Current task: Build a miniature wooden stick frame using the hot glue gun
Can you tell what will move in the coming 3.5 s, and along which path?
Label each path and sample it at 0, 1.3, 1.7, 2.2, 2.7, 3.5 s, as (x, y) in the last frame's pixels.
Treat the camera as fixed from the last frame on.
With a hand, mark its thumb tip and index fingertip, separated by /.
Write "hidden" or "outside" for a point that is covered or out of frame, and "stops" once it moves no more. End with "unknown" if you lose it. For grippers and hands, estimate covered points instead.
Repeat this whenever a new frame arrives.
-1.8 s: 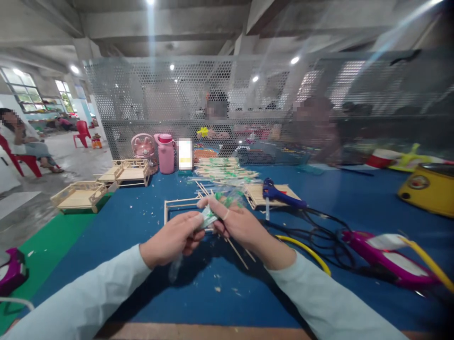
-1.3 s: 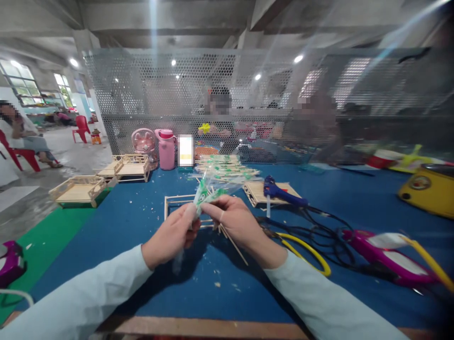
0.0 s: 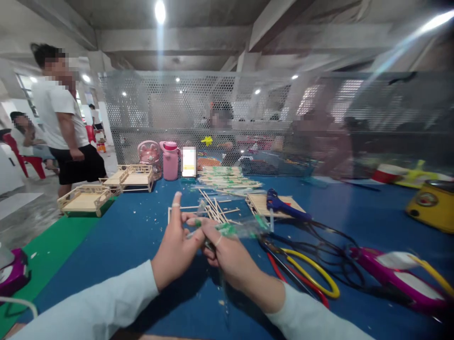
clear plastic wrappers with green print: (227, 229) (205, 232) (195, 230) (203, 225) (204, 220) (208, 240)
left hand: (205, 224)/(182, 194) (195, 228)/(209, 215) (195, 221)/(205, 223) (199, 228)/(201, 234) (202, 224)/(200, 230) (201, 212)/(196, 222)
right hand: (199, 217)/(190, 228) (207, 212)/(202, 220) (197, 256)/(194, 200) (207, 212)/(194, 214) (209, 219)/(208, 217) (210, 232)/(206, 236)

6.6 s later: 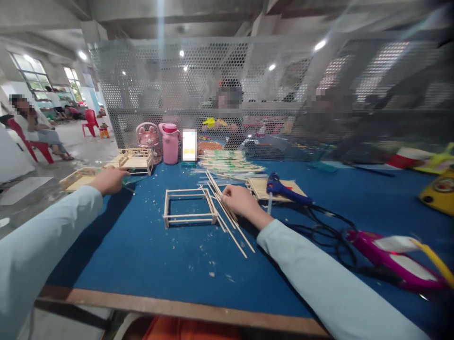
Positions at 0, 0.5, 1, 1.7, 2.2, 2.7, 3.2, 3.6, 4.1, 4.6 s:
clear plastic wrappers with green print: (128, 183) (116, 170) (111, 157) hidden hidden hidden hidden hidden hidden hidden
rectangular wooden stick frame: (190, 207) (190, 207) (190, 207) (189, 205) (181, 205) (183, 205) (187, 212) stops
thin wooden stick: hidden (218, 179) (200, 182) (198, 190) (191, 203) (210, 195) (220, 195) (188, 215) (191, 220) (193, 221)
left hand: (118, 182)/(128, 178) (120, 175)/(125, 176) (119, 157)/(116, 151) (170, 185)/(172, 190) (161, 190)/(157, 199) (165, 198)/(160, 205) (172, 209)/(167, 212) (159, 199)/(160, 195) (165, 200)/(160, 205) (169, 215)/(167, 213)
right hand: (224, 197)/(223, 200) (225, 189)/(224, 192) (216, 188)/(214, 192) (214, 205)/(210, 205) (206, 218)/(207, 221) (207, 199)/(208, 205) (218, 198)/(218, 202) (214, 224)/(208, 227) (217, 224)/(211, 229) (215, 226)/(211, 231)

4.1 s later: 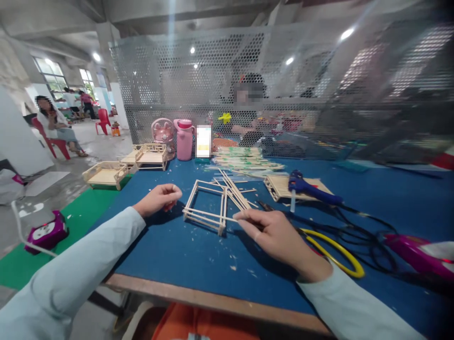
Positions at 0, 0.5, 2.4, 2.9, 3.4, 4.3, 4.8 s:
rectangular wooden stick frame: (206, 206) (206, 207) (213, 210) stops
thin wooden stick: (211, 214) (214, 216) (234, 181) (221, 183) (217, 211) (218, 219) (219, 219)
left hand: (184, 194)/(178, 199) (189, 209)/(185, 207) unknown
right hand: (240, 220)/(232, 225) (237, 222)/(232, 227) (247, 193)/(244, 195) (242, 193)/(238, 195) (240, 210)/(237, 215) (243, 223)/(237, 216) (245, 227)/(241, 224)

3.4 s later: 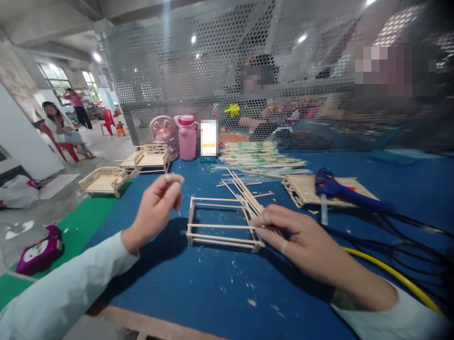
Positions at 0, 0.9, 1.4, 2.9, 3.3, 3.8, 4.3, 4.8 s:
thin wooden stick: (226, 227) (228, 236) (229, 237) (226, 234) (226, 235) (223, 232) stops
left hand: (180, 187)/(183, 183) (193, 233)/(190, 201) (193, 234)/(191, 203) (193, 233)/(191, 200) (194, 228)/(192, 201) stops
right hand: (256, 227)/(252, 232) (260, 243)/(251, 232) (263, 249)/(257, 244) (261, 239)/(252, 241) (260, 236)/(251, 240) (260, 234)/(248, 235) (262, 235)/(259, 236) (261, 239)/(259, 239)

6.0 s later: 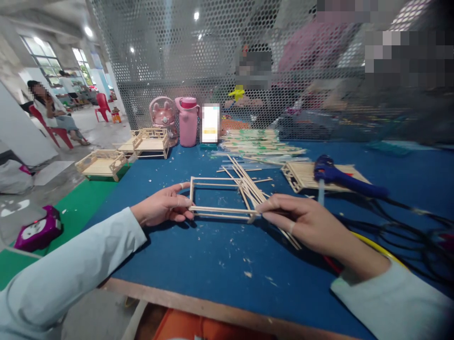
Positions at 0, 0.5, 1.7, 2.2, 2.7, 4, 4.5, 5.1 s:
thin wooden stick: (224, 210) (226, 211) (224, 208) (224, 208) (245, 201) (279, 202) (354, 299) (268, 193)
cutting pliers with dark blue handles: hidden hidden hidden hidden hidden outside (371, 220) (305, 223)
left hand: (194, 203)/(195, 185) (195, 208)/(192, 185) (192, 203)/(192, 184) (194, 203)/(193, 185) (247, 209)/(241, 204) (275, 207)/(270, 225) (347, 303)/(326, 319) (271, 198)/(253, 226)
right hand: (260, 212)/(255, 216) (263, 214)/(256, 216) (262, 212)/(252, 213) (263, 210)/(256, 215) (266, 206)/(253, 206) outside (294, 250)/(264, 208) (341, 269)/(295, 205)

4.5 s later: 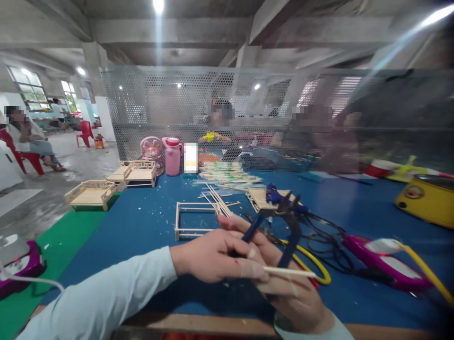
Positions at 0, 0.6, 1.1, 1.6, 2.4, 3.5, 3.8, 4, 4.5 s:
thin wooden stick: (270, 270) (228, 213) (230, 218) (231, 221) (226, 226) (225, 222) (199, 215) (202, 220) (210, 223)
cutting pliers with dark blue handles: (277, 225) (257, 234) (251, 235) (254, 238) (253, 242) (297, 235) (272, 239) (267, 236) hidden
left hand: (266, 272)/(260, 287) (229, 216)/(221, 237) (228, 221)/(224, 241) (229, 225)/(225, 245) (238, 235)/(222, 246) (229, 230)/(224, 246) (203, 217)/(216, 208) (206, 220)/(214, 215) (208, 219)/(213, 213)
right hand: (246, 251)/(227, 223) (280, 265)/(249, 221) (276, 266)/(245, 224) (273, 265)/(246, 234) (271, 268)/(245, 237) (299, 261)/(282, 243) (269, 244)/(283, 246) (264, 234)/(277, 227) (228, 224)/(222, 225)

